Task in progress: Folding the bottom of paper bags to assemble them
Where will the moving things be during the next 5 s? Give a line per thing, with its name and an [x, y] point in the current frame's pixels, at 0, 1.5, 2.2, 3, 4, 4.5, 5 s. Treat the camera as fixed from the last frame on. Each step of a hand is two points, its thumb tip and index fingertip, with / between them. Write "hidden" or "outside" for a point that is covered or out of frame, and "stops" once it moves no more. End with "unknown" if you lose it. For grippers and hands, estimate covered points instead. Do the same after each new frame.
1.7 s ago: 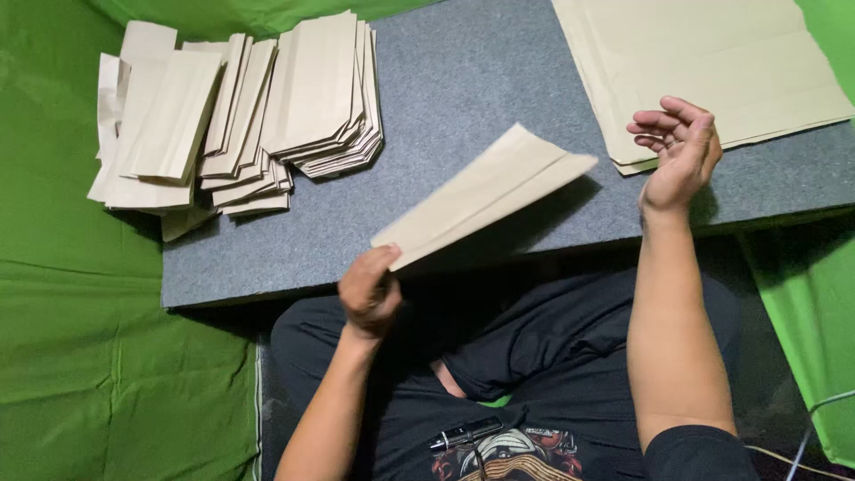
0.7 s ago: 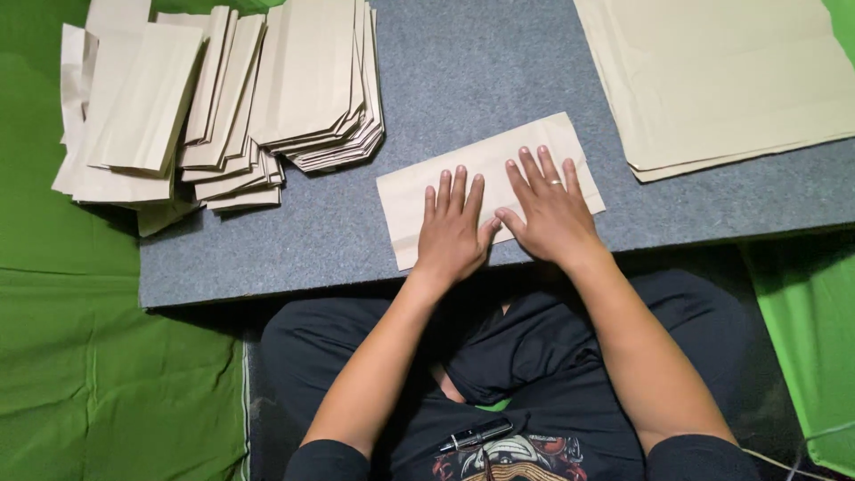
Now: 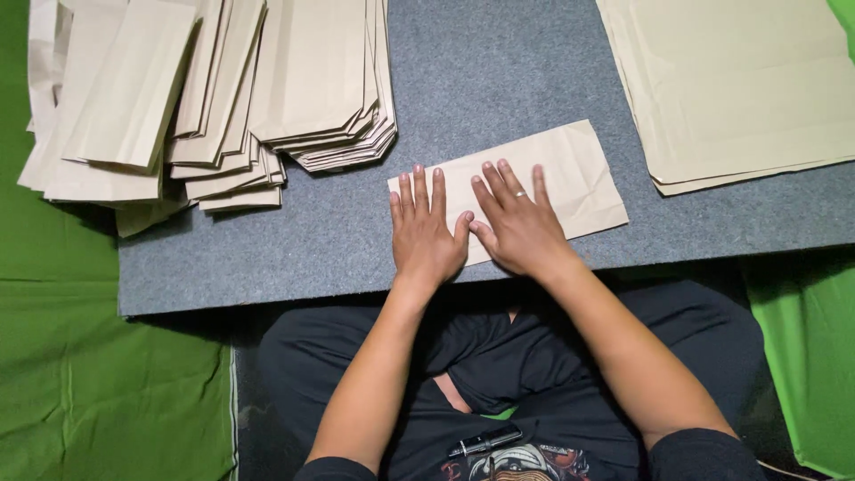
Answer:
left hand: [472, 215]/[438, 174] [459, 217]/[416, 176] [457, 214]/[415, 177] [467, 211]/[423, 172] [454, 218]/[413, 178] [545, 204]/[531, 156] [509, 188]/[478, 147]
right hand: [466, 225]/[473, 181] [527, 186]/[546, 128] [526, 192]/[553, 137] [538, 184]/[556, 139] [531, 175]/[557, 133] [538, 170]/[570, 129] [541, 169]/[572, 130]

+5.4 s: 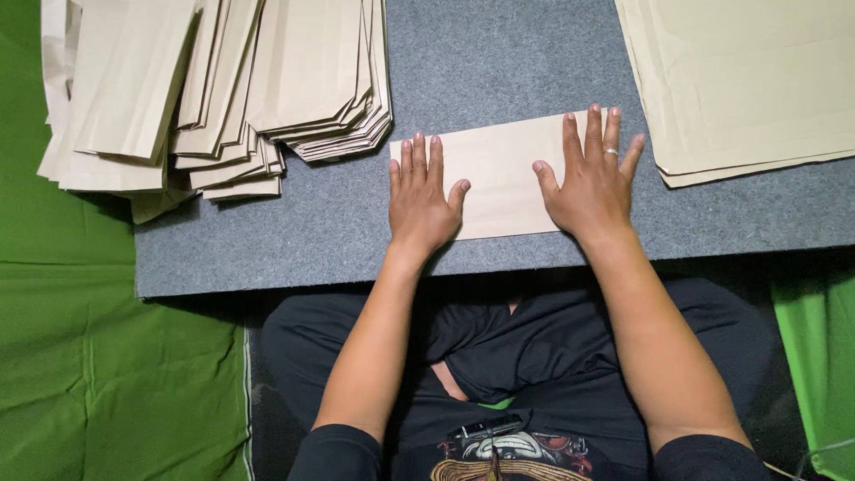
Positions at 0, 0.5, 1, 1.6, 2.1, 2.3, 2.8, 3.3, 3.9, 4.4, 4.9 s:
left hand: [468, 183]/[434, 141] [465, 182]/[435, 141] [466, 174]/[439, 140] [512, 184]/[476, 140] [459, 186]/[413, 147] [456, 189]/[407, 149] [546, 177]/[520, 133] [499, 176]/[458, 139] [458, 182]/[415, 145] [439, 190]/[393, 154] [439, 190]/[395, 154]
right hand: [534, 165]/[569, 118] [476, 221]/[494, 170] [537, 181]/[571, 132] [540, 179]/[570, 132] [541, 182]/[570, 135] [541, 179]/[570, 135] [546, 178]/[571, 132] [544, 180]/[572, 134] [545, 181]/[572, 134] [542, 185]/[586, 128] [511, 194]/[537, 145]

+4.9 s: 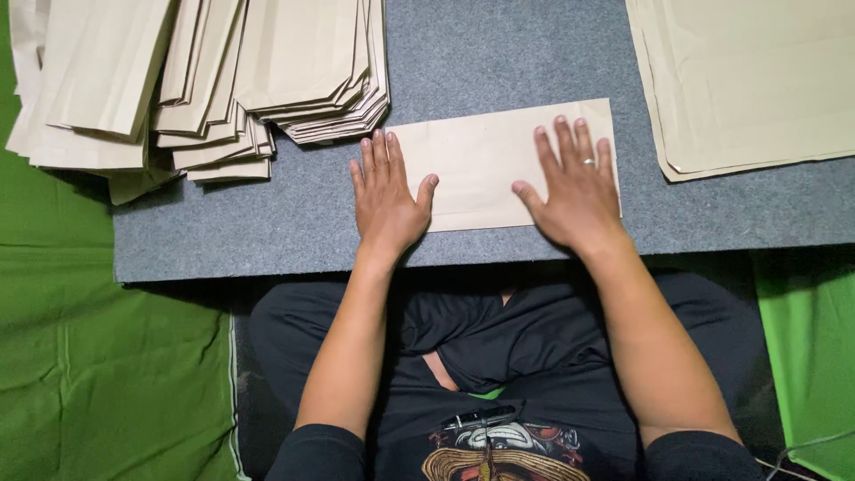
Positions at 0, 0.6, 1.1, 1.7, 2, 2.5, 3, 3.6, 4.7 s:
brown paper bag: [501, 168] [495, 167] [508, 175] [529, 171] [626, 67] [529, 118] [526, 126] [535, 131] [531, 116]
left hand: [437, 177]/[391, 138] [405, 210]/[365, 167] [399, 209]/[361, 168] [402, 212]/[361, 169] [404, 212]/[363, 171] [406, 214]/[367, 173] [406, 215]/[370, 173] [543, 223]/[518, 162] [547, 176]/[518, 125]
right hand: [510, 183]/[538, 134] [544, 160]/[576, 106] [549, 156]/[572, 111] [612, 126]/[615, 123] [732, 64]/[743, 55] [514, 209]/[505, 202] [531, 207]/[546, 165] [543, 208]/[551, 162] [543, 201]/[565, 163]

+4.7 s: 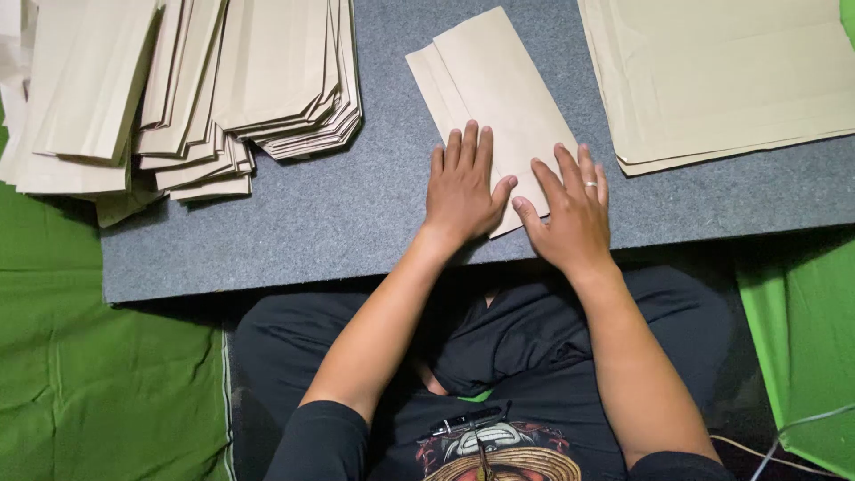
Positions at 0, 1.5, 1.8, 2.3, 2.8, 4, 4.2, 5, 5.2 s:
left hand: [516, 179]/[487, 132] [536, 170]/[501, 115] [524, 178]/[489, 122] [559, 165]/[536, 108] [538, 159]/[536, 110] [517, 221]/[538, 161] stops
right hand: [514, 204]/[534, 166] [559, 188]/[582, 146] [595, 202]/[596, 165] [565, 216]/[577, 180] [566, 198]/[568, 181] [566, 199]/[568, 183] [557, 202]/[565, 178] [558, 200]/[557, 189] [561, 206]/[556, 188]

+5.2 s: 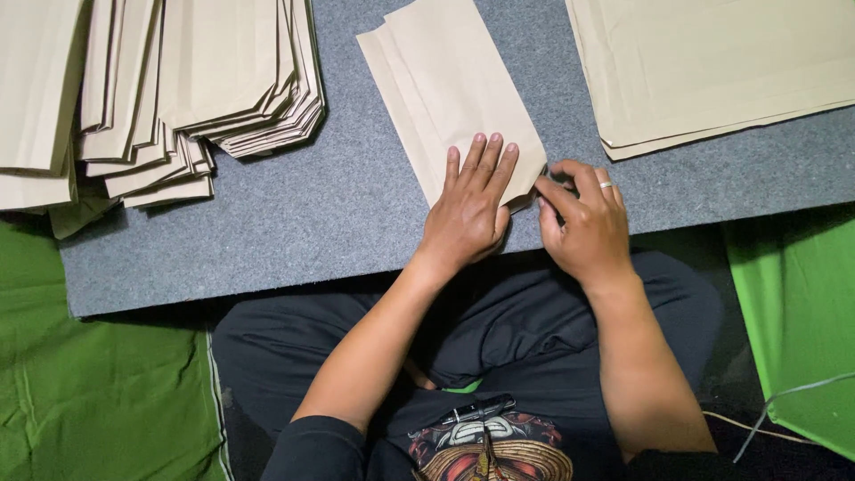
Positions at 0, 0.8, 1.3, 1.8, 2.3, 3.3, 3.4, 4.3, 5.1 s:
left hand: [501, 211]/[514, 148] [516, 214]/[530, 154] [520, 216]/[537, 160] [523, 218]/[532, 158] [514, 214]/[522, 164] [466, 264]/[445, 212] [451, 263]/[421, 217] [456, 245]/[443, 224] [453, 227]/[450, 226]
right hand: [543, 200]/[537, 181] [556, 215]/[539, 198] [571, 205]/[553, 189] [565, 207]/[539, 199] [565, 211]/[532, 199] [514, 230]/[509, 202] [500, 233]/[497, 212] [489, 230]/[489, 216] [486, 223]/[488, 217]

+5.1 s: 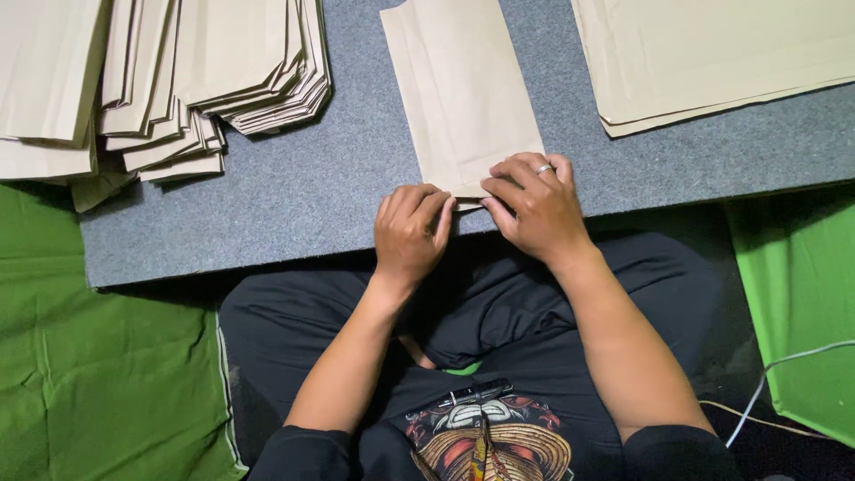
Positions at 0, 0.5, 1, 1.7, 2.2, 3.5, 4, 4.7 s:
brown paper bag: [462, 96] [469, 95] [471, 93] [481, 97] [482, 100] [460, 108] stops
left hand: [451, 198]/[448, 198] [440, 219]/[416, 208] [426, 210]/[415, 206] [454, 225]/[433, 196] [441, 222]/[429, 191] [433, 208]/[434, 208] [434, 210]/[436, 207] [435, 200]/[434, 201]
right hand: [485, 196]/[486, 190] [474, 198]/[474, 197] [468, 205]/[470, 200] stops

